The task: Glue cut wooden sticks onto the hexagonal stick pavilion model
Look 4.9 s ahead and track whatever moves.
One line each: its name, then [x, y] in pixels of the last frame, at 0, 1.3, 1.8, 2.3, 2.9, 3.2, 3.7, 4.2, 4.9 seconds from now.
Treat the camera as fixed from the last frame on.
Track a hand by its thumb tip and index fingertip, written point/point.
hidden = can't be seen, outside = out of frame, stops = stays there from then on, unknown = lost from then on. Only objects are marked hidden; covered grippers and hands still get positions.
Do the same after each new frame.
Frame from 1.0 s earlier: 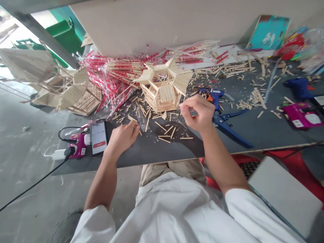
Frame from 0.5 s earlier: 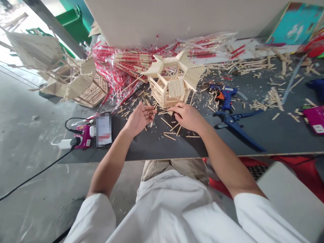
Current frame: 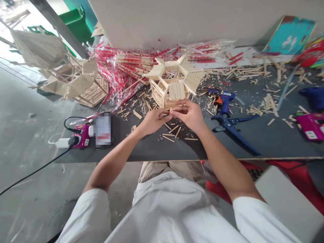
small bunch of short cut wooden sticks: [170, 113] [163, 115] [165, 119] stops
left hand: [171, 118]/[169, 117] [165, 118]/[160, 122] [167, 123]/[164, 126] [168, 120]/[163, 124] [168, 121]/[165, 123] [169, 120]/[164, 123] [165, 120]/[167, 116] [164, 119]/[164, 116] [166, 121]/[167, 116]
right hand: [170, 113]/[173, 108] [180, 105]/[179, 112] [162, 122]/[165, 117] [178, 105]/[178, 109] [168, 114]/[168, 113] [173, 111]/[173, 109] [169, 117]/[168, 115] stops

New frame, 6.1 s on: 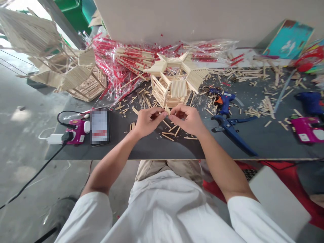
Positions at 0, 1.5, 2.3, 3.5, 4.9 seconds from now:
left hand: [167, 113]/[164, 115] [166, 116]/[163, 119] [166, 118]/[164, 119] [166, 120]/[164, 122] [168, 119]/[165, 122]
right hand: [168, 117]/[171, 117] [171, 112]/[173, 115] [169, 113]/[171, 116] [170, 115]/[173, 115] [173, 115]/[177, 112]

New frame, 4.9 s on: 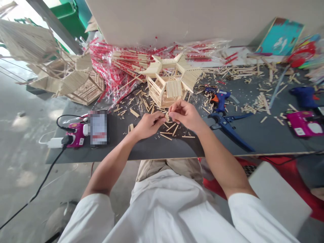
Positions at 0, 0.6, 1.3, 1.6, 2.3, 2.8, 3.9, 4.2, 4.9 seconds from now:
small bunch of short cut wooden sticks: [167, 117] [167, 117] [167, 118] [168, 118] [167, 115] [166, 117] [167, 113] [166, 113] [160, 113]
left hand: [165, 119]/[163, 122] [166, 119]/[164, 122] [167, 120]/[165, 123] [167, 120]/[164, 123] [166, 117]/[162, 121] [165, 120]/[163, 122] [165, 117]/[163, 117] [164, 116]/[162, 117] [160, 113]/[156, 118]

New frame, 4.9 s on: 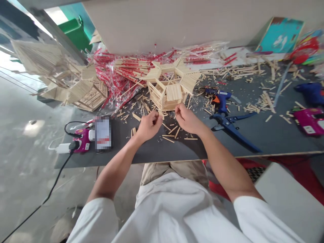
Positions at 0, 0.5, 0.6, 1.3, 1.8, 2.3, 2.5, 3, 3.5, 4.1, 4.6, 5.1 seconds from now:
blue hot glue gun with orange trigger: [222, 97] [222, 97] [222, 97] [234, 85] [227, 49] [183, 62] [185, 65] [190, 64] [183, 68] [182, 68] stops
left hand: [161, 117]/[158, 121] [166, 120]/[164, 122] [164, 120]/[162, 121] [161, 118]/[157, 119] [160, 116]/[157, 111] [159, 112]/[160, 112] [162, 114]/[163, 114] [162, 112]/[160, 118] [160, 111]/[166, 117] [162, 113]/[159, 116] stops
right hand: [176, 116]/[177, 113] [205, 99]/[210, 98] [216, 98]/[226, 91] [227, 97]/[234, 90] [206, 70]/[225, 58] [190, 78]/[193, 69] [191, 79]/[194, 71] [194, 78]/[200, 73] [188, 81]/[188, 74] [187, 80]/[188, 76] [187, 82]/[184, 78] [188, 81]/[185, 76]

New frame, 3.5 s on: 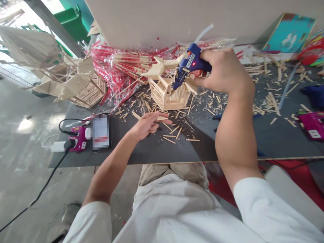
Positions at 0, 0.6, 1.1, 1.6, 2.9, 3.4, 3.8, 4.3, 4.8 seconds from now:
blue hot glue gun with orange trigger: [190, 64] [189, 64] [185, 69] [188, 67] [191, 60] [192, 57] [207, 44] [231, 86] [232, 87]
small bunch of short cut wooden sticks: [162, 118] [161, 114] [158, 112] [159, 113] [160, 113] [161, 113] [164, 118] [167, 117] [164, 112]
left hand: [162, 111]/[167, 117] [164, 113]/[160, 115] [162, 110]/[158, 113] [162, 111]/[159, 113] [163, 112]/[159, 114] [162, 112]/[158, 115] [167, 118]/[163, 119] [167, 118]/[165, 119] [164, 114]/[162, 115]
right hand: [193, 79]/[194, 71] [192, 78]/[193, 73] [192, 80]/[189, 76] [193, 79]/[190, 73] [196, 72]/[192, 64] [196, 72]/[193, 60] [202, 66]/[208, 49] [221, 93]/[230, 96] [187, 106]/[184, 100]

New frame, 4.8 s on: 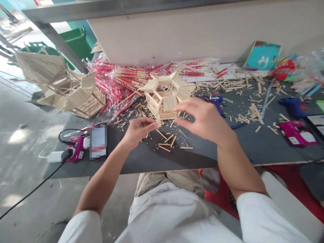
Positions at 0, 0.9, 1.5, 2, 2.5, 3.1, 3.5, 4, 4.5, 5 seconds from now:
small bunch of short cut wooden sticks: [158, 122] [162, 105] stops
left hand: [158, 124]/[156, 125] [164, 110]/[163, 117] [164, 109]/[162, 121] [163, 105]/[160, 115] [164, 106]/[162, 116] stops
right hand: [178, 117]/[174, 112] [165, 113]/[161, 105] [165, 110]/[161, 93] [162, 110]/[160, 96] [164, 111]/[162, 100] [164, 110]/[161, 103] [164, 113]/[160, 102] [164, 110]/[161, 101] [163, 112]/[160, 98] [165, 110]/[161, 106]

